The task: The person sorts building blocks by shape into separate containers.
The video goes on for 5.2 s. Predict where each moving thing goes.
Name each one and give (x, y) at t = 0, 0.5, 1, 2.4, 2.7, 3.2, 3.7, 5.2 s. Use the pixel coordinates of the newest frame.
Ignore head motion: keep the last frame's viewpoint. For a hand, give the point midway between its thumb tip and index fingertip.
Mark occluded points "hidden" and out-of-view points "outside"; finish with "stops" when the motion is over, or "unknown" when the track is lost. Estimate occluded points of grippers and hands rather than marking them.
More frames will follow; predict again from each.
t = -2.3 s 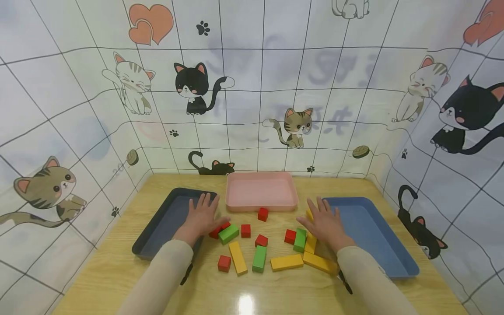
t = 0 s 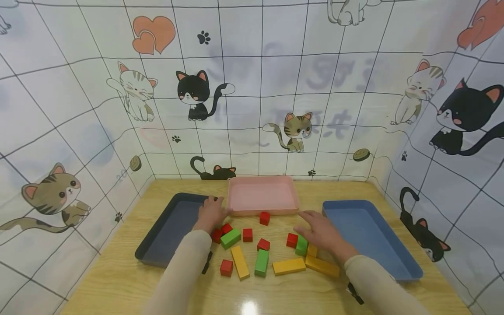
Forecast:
red cube block: (292, 240) (292, 240) (292, 240) (291, 240) (289, 237) (289, 229) (309, 211) (333, 218)
right hand: (299, 220) (296, 223) (294, 232) (292, 240) (289, 238) (291, 228) (312, 211) (345, 212)

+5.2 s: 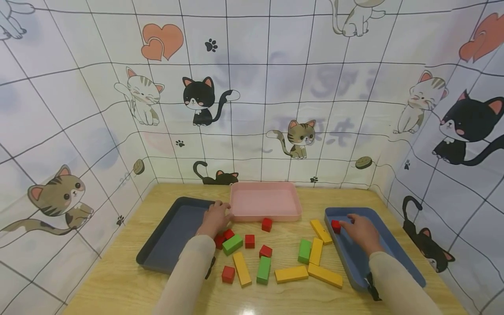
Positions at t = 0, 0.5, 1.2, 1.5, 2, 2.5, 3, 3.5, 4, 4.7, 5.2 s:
red cube block: (228, 275) (228, 275) (228, 275) (228, 275) (228, 275) (228, 275) (228, 275) (228, 275) (227, 274) (229, 270) (241, 254)
right hand: (347, 220) (344, 216) (320, 210) (307, 214) (282, 225) (255, 243) (241, 262) (235, 271) (233, 275) (233, 270) (245, 255)

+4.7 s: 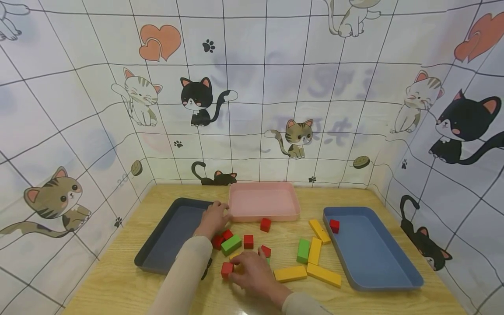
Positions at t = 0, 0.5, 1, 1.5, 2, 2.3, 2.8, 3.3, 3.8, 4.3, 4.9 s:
red cube block: (228, 270) (239, 254) (260, 235) (286, 214) (321, 200) (337, 199) (352, 207) (350, 214) (344, 225) stops
right hand: (232, 271) (244, 255) (265, 235) (293, 215) (327, 199) (344, 199) (361, 209) (357, 217) (354, 218) (355, 216) (342, 209)

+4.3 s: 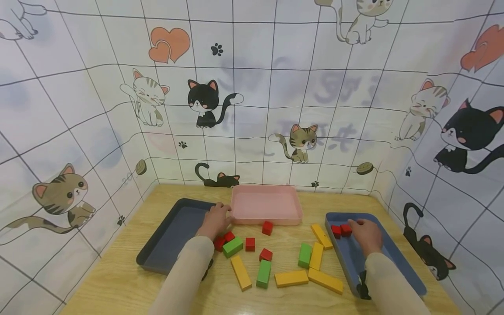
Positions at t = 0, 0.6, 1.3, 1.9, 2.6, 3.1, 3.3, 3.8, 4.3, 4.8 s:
right hand: (358, 222) (345, 214) (318, 214) (294, 228) (273, 247) (269, 252) stops

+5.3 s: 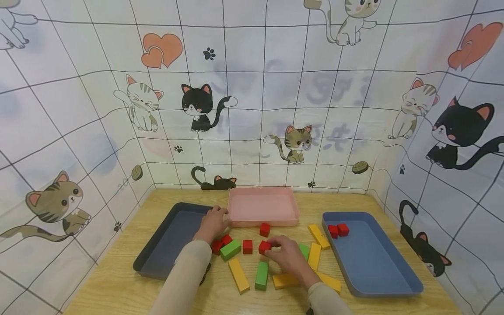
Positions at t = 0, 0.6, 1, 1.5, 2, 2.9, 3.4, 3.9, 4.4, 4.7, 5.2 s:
red cube block: (265, 248) (273, 231) (279, 224) (292, 215) (310, 209) (349, 207) (360, 221) (354, 230) stops
right hand: (268, 247) (276, 231) (284, 225) (297, 215) (316, 208) (358, 208) (369, 222) (367, 224) (365, 221) (360, 216) (339, 208)

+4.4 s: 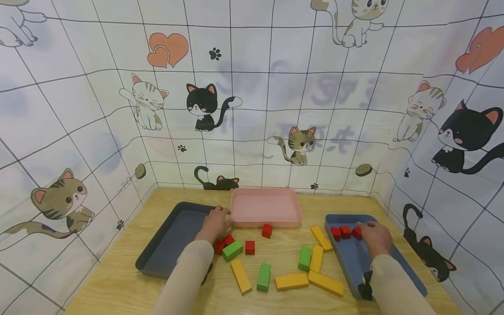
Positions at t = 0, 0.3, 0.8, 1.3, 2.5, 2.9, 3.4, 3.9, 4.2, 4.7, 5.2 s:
right hand: (368, 224) (364, 219) (343, 210) (329, 207) (293, 219) (282, 226) (269, 234) (260, 239) (258, 241) (255, 244) (254, 248)

